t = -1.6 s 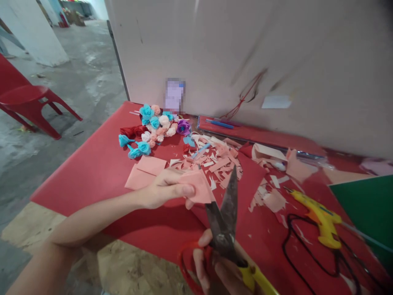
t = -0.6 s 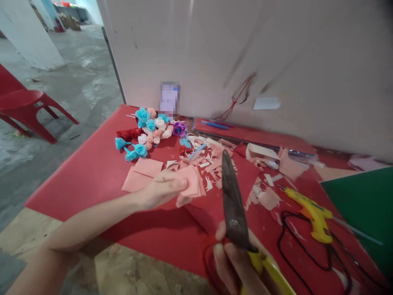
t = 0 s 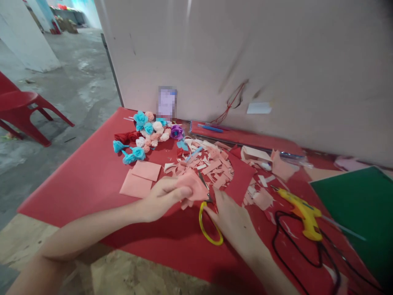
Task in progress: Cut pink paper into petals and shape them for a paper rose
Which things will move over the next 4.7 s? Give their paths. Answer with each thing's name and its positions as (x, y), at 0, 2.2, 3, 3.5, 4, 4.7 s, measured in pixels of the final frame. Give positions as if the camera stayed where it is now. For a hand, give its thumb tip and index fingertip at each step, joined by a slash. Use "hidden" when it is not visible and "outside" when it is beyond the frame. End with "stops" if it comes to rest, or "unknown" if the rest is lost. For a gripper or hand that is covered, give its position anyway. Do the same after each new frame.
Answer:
scissors with yellow and red handles: (209, 206) (223, 200) stops
folded pink paper: (193, 187) (256, 232) (228, 232) (222, 226) (228, 246) (225, 242)
right hand: (209, 202)/(211, 194) (253, 224)/(257, 231) (230, 231)/(227, 231) (215, 225)/(221, 251) (212, 239)/(226, 270) (209, 242)/(222, 270)

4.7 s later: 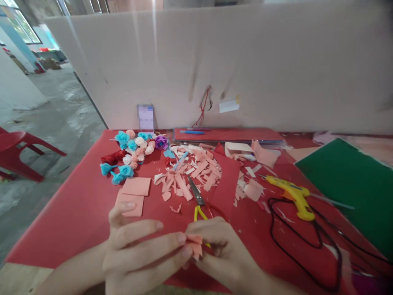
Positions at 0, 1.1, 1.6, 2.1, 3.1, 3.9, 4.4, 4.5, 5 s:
folded pink paper: (194, 245) (192, 242) (192, 240) (192, 240) (192, 245) (188, 244) (196, 247) (191, 247) (186, 219)
left hand: (163, 246)/(188, 252) (165, 267)/(193, 260) (168, 254)/(186, 256) (169, 254)/(185, 254) (169, 265)/(181, 261) (170, 263)/(187, 261) unknown
right hand: (182, 248)/(199, 274) (184, 243)/(189, 268) (187, 239)/(182, 258) (192, 240)/(178, 251) (190, 244)/(176, 251) (186, 243)/(174, 244) (192, 236)/(182, 234) (191, 234)/(185, 240) (193, 211)/(187, 216)

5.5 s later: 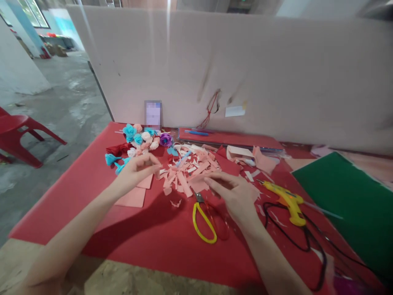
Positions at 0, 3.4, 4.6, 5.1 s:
rounded pink paper petal: hidden (159, 215) (164, 209) (164, 208)
left hand: (162, 166)/(159, 172) (156, 215)/(153, 213) (158, 222)/(164, 218) (159, 226)/(166, 220)
right hand: (204, 178)/(202, 180) (172, 203)/(170, 198) (168, 203)/(166, 204) (210, 224)/(210, 204)

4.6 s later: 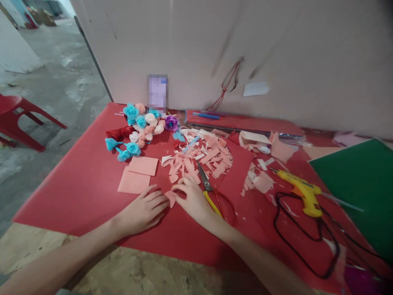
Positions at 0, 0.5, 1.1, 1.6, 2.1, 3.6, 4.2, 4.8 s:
scissors with yellow and red handles: (209, 191) (208, 191) (218, 187) (217, 178) (218, 183) stops
rounded pink paper petal: (170, 198) (171, 197) (171, 197) (171, 197) (171, 197) (174, 180) stops
left hand: (164, 211)/(170, 206) (165, 215)/(172, 208) (165, 212)/(172, 204) (159, 200)/(163, 193) (156, 196)/(160, 191) (159, 188)/(172, 185) stops
right hand: (174, 191)/(172, 192) (217, 212)/(218, 192) (223, 203)/(225, 188) (210, 189)/(203, 185) (180, 165)/(179, 164) (182, 166)/(181, 167) (171, 176)/(174, 179) (171, 176)/(172, 180)

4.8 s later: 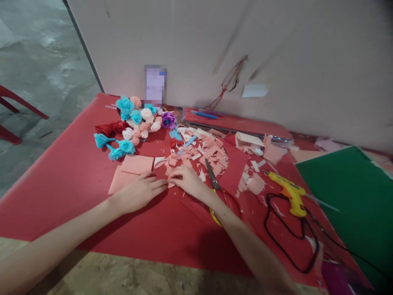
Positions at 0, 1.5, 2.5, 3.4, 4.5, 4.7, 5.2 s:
right hand: (167, 177)/(169, 181) (170, 180)/(169, 181) (171, 176)/(169, 176) (172, 172)/(174, 175) (177, 176)/(173, 179) (175, 179)/(172, 183) (177, 176)/(173, 180)

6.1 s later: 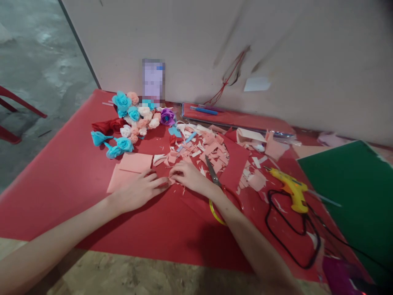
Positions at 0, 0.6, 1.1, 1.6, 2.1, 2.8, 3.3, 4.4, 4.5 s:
right hand: (169, 174)/(172, 179) (175, 170)/(172, 175) (172, 177)/(168, 175) (168, 175)/(168, 175) (168, 175)/(169, 175) (185, 171)/(182, 174) (184, 172)/(186, 175) (191, 180)/(189, 184) (191, 177)/(191, 181)

